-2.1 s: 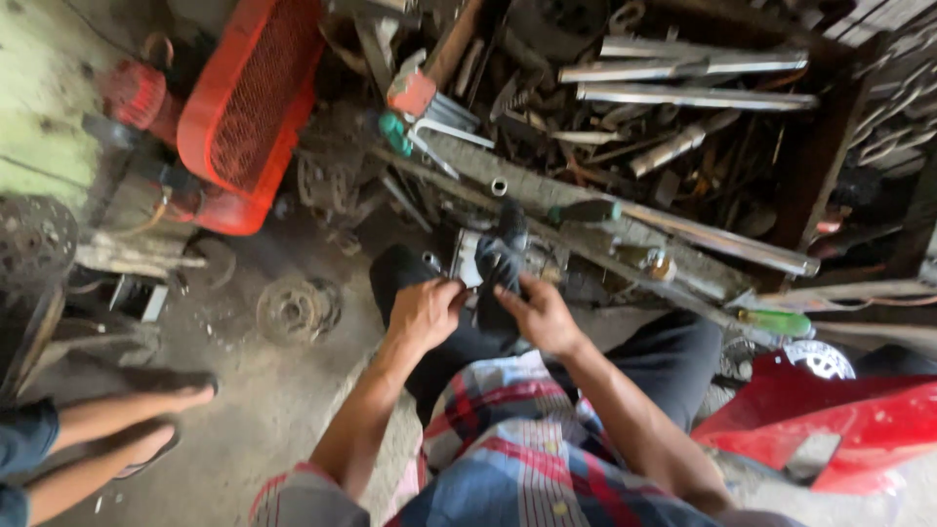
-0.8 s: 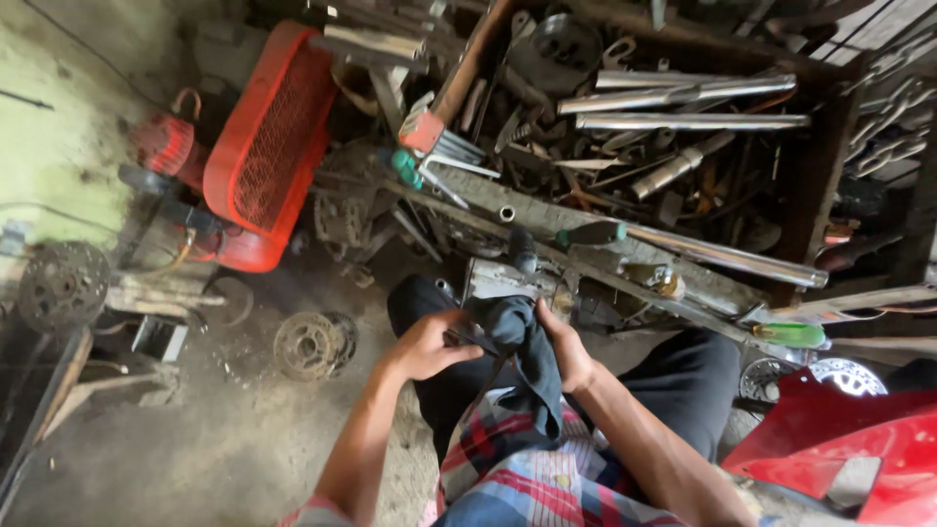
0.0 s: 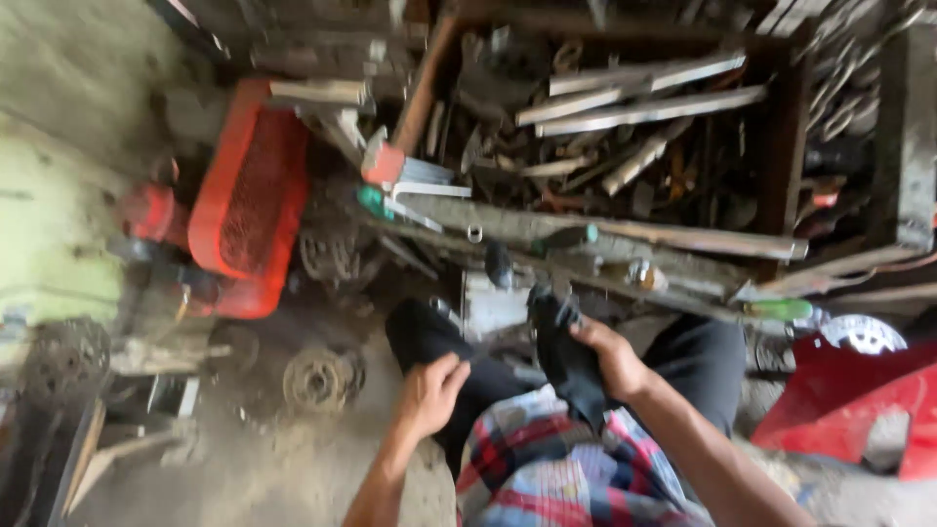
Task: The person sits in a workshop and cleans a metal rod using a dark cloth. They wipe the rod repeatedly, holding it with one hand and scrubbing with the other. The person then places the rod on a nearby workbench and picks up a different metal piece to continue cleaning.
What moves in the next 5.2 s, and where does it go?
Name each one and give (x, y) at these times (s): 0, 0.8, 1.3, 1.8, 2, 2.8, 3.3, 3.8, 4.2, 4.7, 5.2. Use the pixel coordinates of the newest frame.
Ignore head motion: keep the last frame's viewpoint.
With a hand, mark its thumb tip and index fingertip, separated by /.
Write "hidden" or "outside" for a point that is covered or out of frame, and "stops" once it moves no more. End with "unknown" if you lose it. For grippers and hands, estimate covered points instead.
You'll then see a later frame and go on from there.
dark cloth: (565, 356) (529, 345) (553, 339) (514, 337) (505, 340) (493, 350) (531, 335) (504, 375) (515, 380) (504, 352) (513, 353)
metal rod tool with sliding crossbar: (486, 351) (507, 357) (512, 351) (457, 322) (453, 318) (452, 313) (438, 318) (482, 337) (489, 348) (482, 335) (460, 336)
left hand: (466, 365)/(462, 370) (503, 361)/(492, 368) (491, 362)/(482, 362) (472, 320)/(461, 315) (456, 301)/(448, 312) (448, 297)/(448, 310) (436, 311)/(442, 307) (458, 341)/(463, 339) (482, 383)/(482, 368) (483, 368)/(475, 342) (453, 348)/(450, 349)
right hand: (574, 324)/(547, 323) (534, 360)/(542, 336) (571, 343)/(577, 336) (525, 335)/(527, 334) (515, 342)/(522, 338) (505, 366)/(503, 355) (550, 316)/(538, 324) (513, 340)/(494, 340) (513, 335)/(489, 347) (510, 357)/(502, 359) (521, 398)/(514, 372)

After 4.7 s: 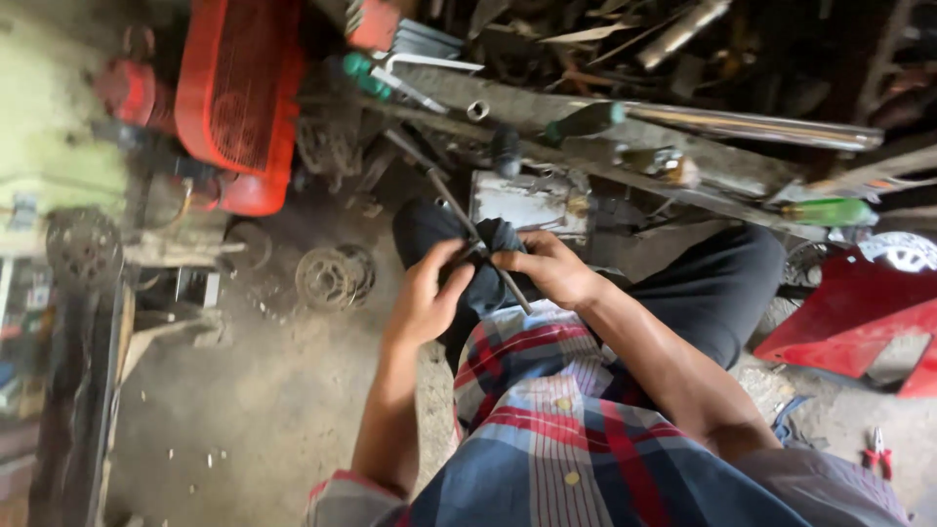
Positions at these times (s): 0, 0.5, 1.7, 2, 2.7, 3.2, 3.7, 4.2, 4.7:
dark cloth: (495, 256) (501, 256) (495, 229) (523, 213) (456, 230) (494, 221) (491, 192) (462, 216) (505, 229)
metal rod tool with sliding crossbar: (471, 237) (447, 237) (504, 281) (498, 294) (448, 257) (408, 230) (418, 233) (419, 221) (461, 189)
left hand: (470, 271)/(463, 244) (439, 250)/(437, 251) (492, 279)/(482, 277) (483, 287)/(478, 287) (455, 252)/(453, 248) (406, 231)/(416, 239) (418, 230)/(416, 239) (439, 230)/(441, 235) (461, 234)/(461, 222)
right hand: (500, 262)/(492, 264) (506, 303)/(502, 276) (503, 214)/(490, 211) (522, 197)/(512, 200) (471, 258)/(476, 245) (507, 235)/(508, 230) (507, 210)/(504, 215) (475, 258)/(470, 235) (493, 214)/(499, 219)

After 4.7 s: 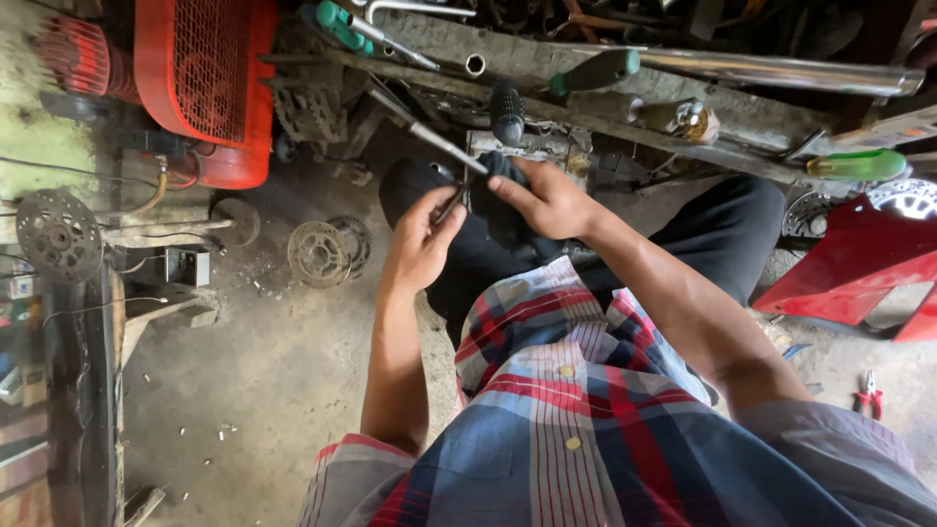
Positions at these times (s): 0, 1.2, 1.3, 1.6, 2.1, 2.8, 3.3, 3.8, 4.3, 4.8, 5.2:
dark cloth: (507, 202) (507, 212) (509, 218) (492, 209) (486, 194) (492, 210) (509, 248) (527, 218) (505, 214) (521, 201) (498, 164)
metal rod tool with sliding crossbar: (457, 161) (454, 203) (455, 203) (441, 211) (417, 180) (446, 187) (445, 224) (459, 238) (475, 264) (447, 194) (400, 201)
left hand: (459, 210)/(459, 197) (469, 224)/(479, 195) (480, 230)/(480, 193) (477, 189)/(472, 178) (421, 159)/(424, 163) (410, 156)/(441, 174) (438, 190)/(452, 214) (451, 196)/(462, 224) (467, 214)/(472, 273) (435, 214)/(474, 202) (409, 221)/(422, 217)
right hand: (494, 187)/(500, 191) (501, 233)/(517, 221) (501, 227)/(514, 217) (485, 233)/(502, 212) (484, 221)/(508, 203) (502, 250)/(518, 229) (511, 253)/(521, 248) (523, 212)/(522, 211) (493, 187)/(490, 198) (510, 159)/(504, 170) (481, 168)/(485, 177)

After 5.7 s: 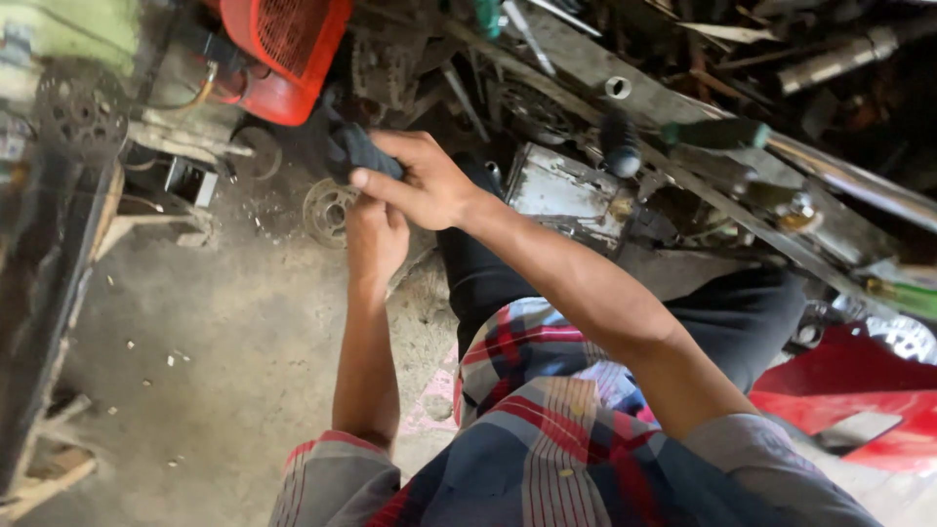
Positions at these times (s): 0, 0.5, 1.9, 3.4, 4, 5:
dark cloth: (356, 149) (307, 176) (355, 141) (519, 154) (526, 168) (563, 234)
metal rod tool with sliding crossbar: (366, 193) (302, 198) (381, 181) (521, 181) (517, 176) (555, 171)
left hand: (393, 197)/(392, 186) (338, 218)/(339, 215) (400, 186)/(403, 175) (521, 193)/(527, 188) (513, 184)/(519, 178) (548, 200)/(551, 194)
right hand: (357, 178)/(362, 171) (307, 189)/(307, 191) (373, 140)/(383, 149) (530, 168)/(531, 185) (545, 166)/(545, 180) (588, 183)/(574, 208)

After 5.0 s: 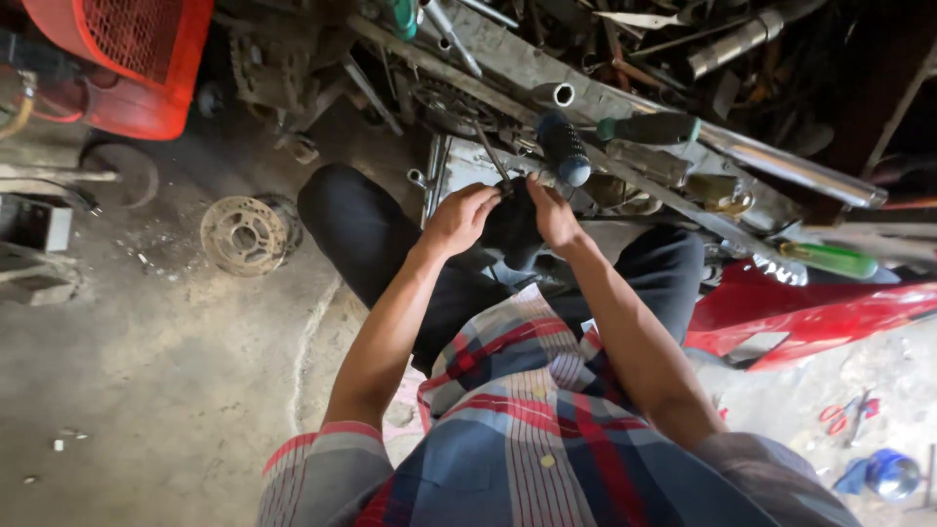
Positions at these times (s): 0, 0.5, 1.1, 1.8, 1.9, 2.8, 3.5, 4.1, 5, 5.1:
dark cloth: (514, 230) (526, 249) (521, 213) (517, 188) (513, 181) (516, 219) (508, 206) (512, 187) (507, 182) (507, 209)
metal rod tool with sliding crossbar: (498, 170) (530, 181) (498, 189) (511, 206) (510, 204) (501, 185) (495, 204) (497, 203) (495, 202) (496, 177)
left hand: (496, 201)/(499, 195) (509, 206)/(508, 204) (512, 208)/(514, 219) (507, 207)/(509, 204) (506, 202)/(508, 203) (502, 213)/(486, 206) stops
right hand: (532, 178)/(520, 203) (548, 187)/(518, 206) (526, 207)/(521, 195) (533, 174)/(534, 193) (534, 172)/(526, 169) (525, 187)/(521, 204) (531, 182)/(515, 191) (537, 170)/(516, 176) (531, 183)/(519, 186) (526, 179)/(517, 191)

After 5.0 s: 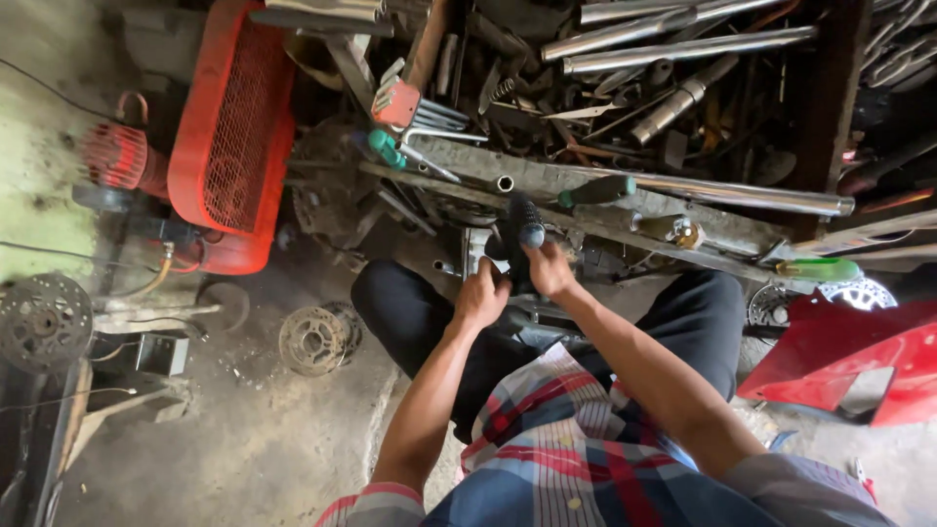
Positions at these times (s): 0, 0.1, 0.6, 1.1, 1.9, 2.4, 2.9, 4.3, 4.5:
dark cloth: (509, 252) (515, 275) (515, 255) (532, 277) (516, 262) (519, 270) (519, 298) (511, 308) (528, 314)
metal rod tool with sliding crossbar: (502, 271) (499, 250) (512, 284) (515, 259) (512, 281) (517, 297) (503, 277) (468, 334) (465, 310)
left hand: (508, 280)/(493, 271) (508, 279)/(494, 271) (515, 287)/(500, 281) (517, 288)/(504, 280) (518, 291)/(503, 279) (517, 294)/(506, 275) (505, 286)/(494, 284) (458, 314)/(460, 328) (480, 320)/(485, 323)
right hand: (529, 248)/(522, 254) (525, 247)/(522, 258) (535, 239)/(523, 243) (543, 252)/(532, 259) (539, 248)/(536, 262) (541, 252)/(537, 259) (531, 272)/(530, 270) (502, 325)/(521, 318) (504, 299)/(519, 300)

